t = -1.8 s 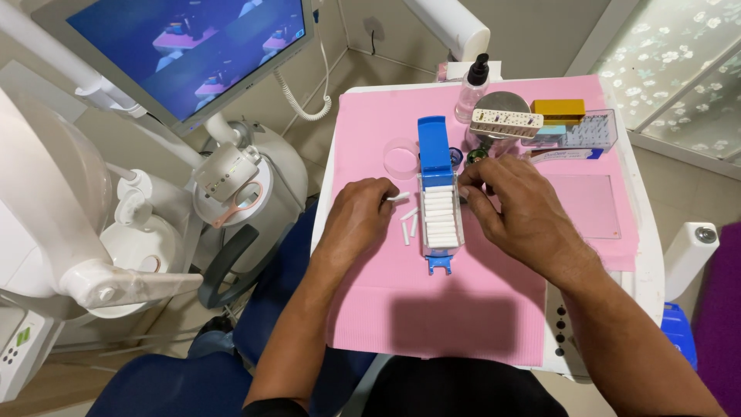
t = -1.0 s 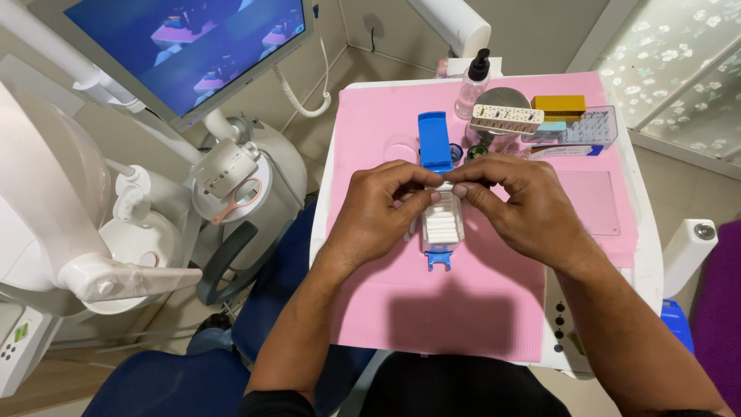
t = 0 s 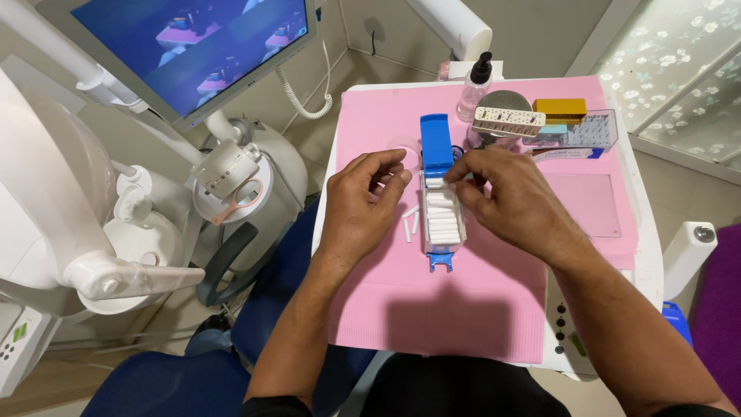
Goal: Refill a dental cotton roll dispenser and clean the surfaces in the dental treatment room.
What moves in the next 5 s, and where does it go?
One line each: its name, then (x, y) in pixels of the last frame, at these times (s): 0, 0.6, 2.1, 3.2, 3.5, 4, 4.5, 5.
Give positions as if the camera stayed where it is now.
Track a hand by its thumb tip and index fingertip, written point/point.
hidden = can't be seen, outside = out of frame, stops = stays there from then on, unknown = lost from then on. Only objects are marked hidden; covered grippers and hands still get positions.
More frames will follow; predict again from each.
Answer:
white cotton roll: (435, 182) (443, 192) (448, 204) hidden hidden hidden hidden hidden
small bunch of white cotton rolls: (411, 222) (411, 222) (411, 222) (411, 222) (419, 218) (417, 219) (414, 207) (408, 210)
left hand: (408, 174)/(404, 155) (404, 186)/(405, 173) (419, 247)/(411, 188) (420, 248)/(407, 209) (412, 239)/(406, 209) (418, 233)/(416, 197) (417, 216)/(412, 184) (402, 199)/(401, 180)
right hand: (459, 187)/(453, 179) (460, 189)/(457, 176) (502, 227)/(469, 188) (456, 236)/(456, 219) (459, 229)/(458, 218) (485, 195)/(487, 188) stops

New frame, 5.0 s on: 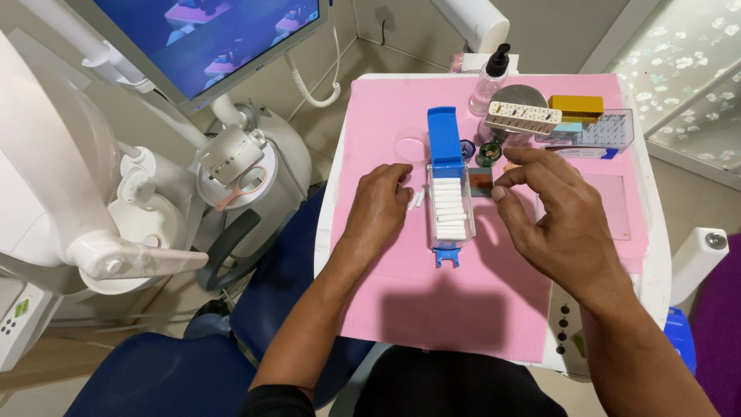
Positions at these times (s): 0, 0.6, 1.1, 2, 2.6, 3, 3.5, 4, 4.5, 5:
small bunch of white cotton rolls: (417, 199) (417, 199) (415, 188) (417, 185) (420, 184) (408, 174) (458, 197) (453, 195) hidden hidden
left hand: (409, 189)/(409, 170) (415, 206)/(408, 174) (418, 192)/(411, 166) (413, 197)/(407, 166) (412, 192)/(417, 179) (406, 182)/(409, 168) (451, 207)/(460, 190) (442, 187)/(447, 159) (425, 209)/(436, 197) (418, 155)/(417, 137)
right hand: (498, 190)/(503, 183) (502, 194)/(503, 186) (502, 193)/(506, 184) (501, 195)/(503, 190) (493, 195)/(494, 186) (496, 193)/(498, 188) (502, 191)/(506, 182) (480, 201)/(480, 183) (469, 201)/(462, 192) (466, 213)/(467, 188)

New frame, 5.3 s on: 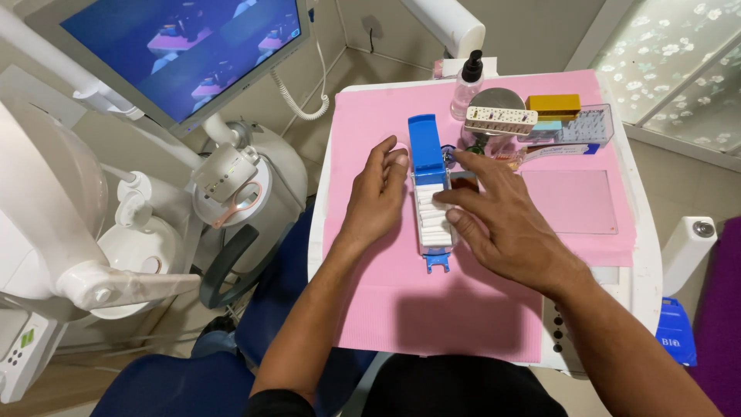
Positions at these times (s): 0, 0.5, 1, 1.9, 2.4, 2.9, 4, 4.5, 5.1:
left hand: (400, 161)/(394, 139) (393, 235)/(381, 185) (387, 202)/(385, 167) (354, 182)/(391, 143) (441, 237)/(406, 171) (432, 228)/(401, 167) (438, 259)/(400, 158) (437, 262)/(400, 157) (426, 258)/(407, 175)
right hand: (447, 218)/(440, 201) (521, 220)/(496, 179) (493, 231)/(475, 187) (501, 220)/(470, 199) (456, 246)/(460, 205) (457, 243)/(468, 200) (445, 279)/(446, 267) (446, 275)/(444, 261) (444, 274)/(440, 259)

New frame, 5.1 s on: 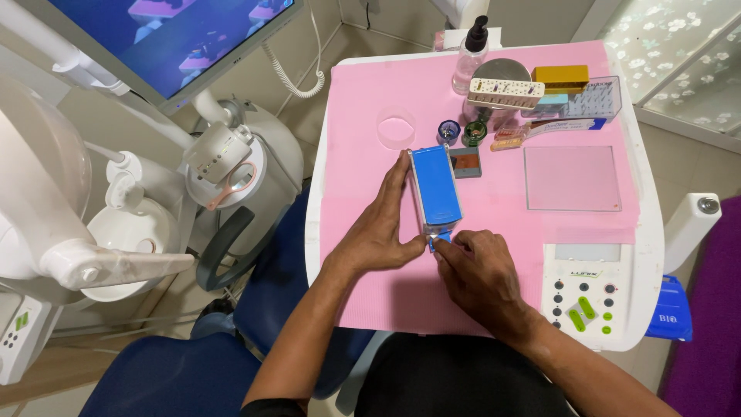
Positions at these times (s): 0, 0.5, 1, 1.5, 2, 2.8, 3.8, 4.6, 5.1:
clear cotton roll dispenser with blue lid: (435, 190) (436, 191) (435, 196) (438, 190) (434, 187) (435, 184) (441, 92) (444, 79) (445, 70)
blue dispenser slide tray: (439, 240) (439, 240) (438, 243) (440, 240) (441, 237) (438, 243) (451, 149) (463, 141) (492, 130)
left hand: (423, 240)/(403, 153) (421, 241)/(401, 154) (420, 243)/(393, 148) (440, 239)/(400, 136) (438, 236)/(390, 131) (432, 232)/(382, 124) (427, 112)/(392, 43) (449, 108)/(396, 34) (403, 71)/(378, 19)
right hand: (441, 256)/(437, 241) (442, 257)/(435, 237) (449, 255)/(451, 250) (451, 256)/(449, 250) (453, 251)/(454, 246) (472, 215)/(468, 187) (482, 137)/(463, 103) (474, 151)/(479, 133) (503, 130)/(509, 127)

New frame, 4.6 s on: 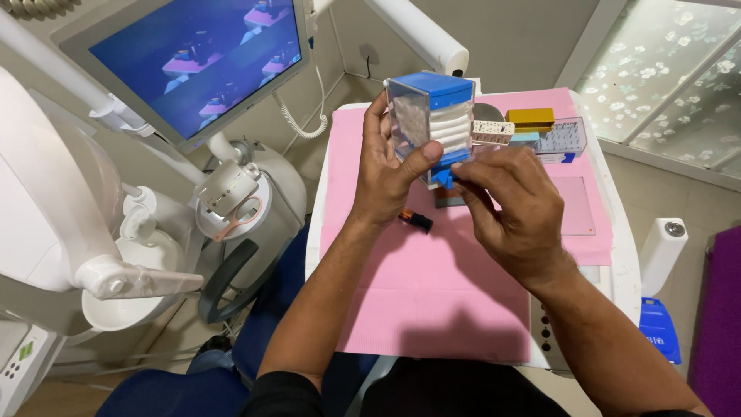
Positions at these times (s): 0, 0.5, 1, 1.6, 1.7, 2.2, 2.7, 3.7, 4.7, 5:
clear cotton roll dispenser with blue lid: (431, 125) (432, 118) (439, 113) (433, 116) (428, 119) (415, 130) (407, 146) (395, 142) (346, 183) (338, 194)
blue dispenser slide tray: (446, 175) (469, 166) (488, 152) (483, 158) (475, 160) (461, 173) (460, 182) (463, 182) (477, 237) (473, 245)
left hand: (434, 148)/(391, 90) (396, 120)/(376, 78) (398, 127)/(373, 83) (393, 129)/(372, 88) (387, 131)/(368, 91) (372, 142)/(356, 96) (369, 145)/(384, 122) (356, 128)/(378, 124) (301, 185)/(330, 165) (292, 197)/(321, 177)
right hand: (457, 183)/(459, 169) (480, 166)/(484, 164) (508, 160)/(503, 128) (506, 154)/(496, 140) (494, 158)/(486, 143) (472, 179)/(468, 155) (453, 203)/(455, 161) (476, 190)/(484, 175) (502, 254)/(508, 233) (494, 270)/(508, 240)

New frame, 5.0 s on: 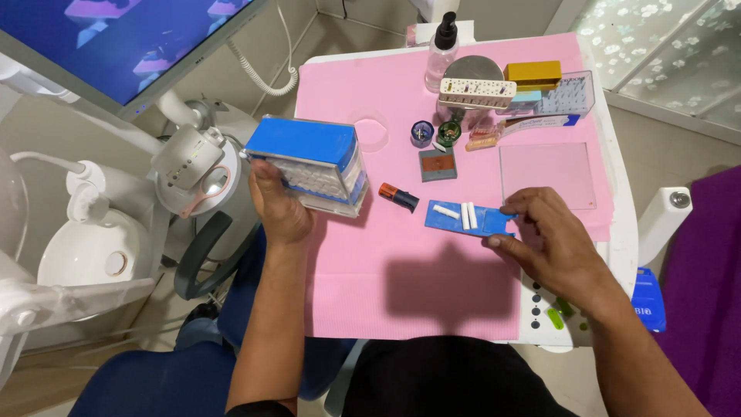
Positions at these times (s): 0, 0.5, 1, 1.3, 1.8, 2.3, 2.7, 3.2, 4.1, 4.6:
clear cotton roll dispenser with blue lid: (309, 164) (311, 173) (326, 186) (344, 179) (332, 187) (347, 189) (359, 196) (351, 197) stops
blue dispenser slide tray: (468, 220) (454, 218) (433, 222) stops
white cotton roll: (446, 212) (404, 335) (404, 335) (404, 335) (404, 335) (404, 335) (404, 335) (404, 335) (408, 335) (418, 316)
pair of white cotton rolls: (469, 215) (472, 224) (463, 233) (454, 233) (434, 215) (434, 147) hidden hidden hidden hidden
left hand: (252, 172)/(288, 144) (258, 180)/(294, 154) (275, 186)/(307, 164) (298, 180)/(327, 159) (281, 183)/(316, 159) (312, 196)/(323, 165) (323, 200)/(333, 164) (321, 197)/(323, 157) (398, 342)/(396, 336) (402, 347)/(410, 336)
right hand: (490, 244)/(506, 210) (470, 246)/(465, 209) (470, 240)/(465, 228) (460, 241)/(458, 227) (434, 225)/(438, 210) (453, 163)/(444, 150) (443, 164)/(438, 151) (437, 162)/(440, 152) (437, 168)/(446, 159) (447, 179)/(451, 164)

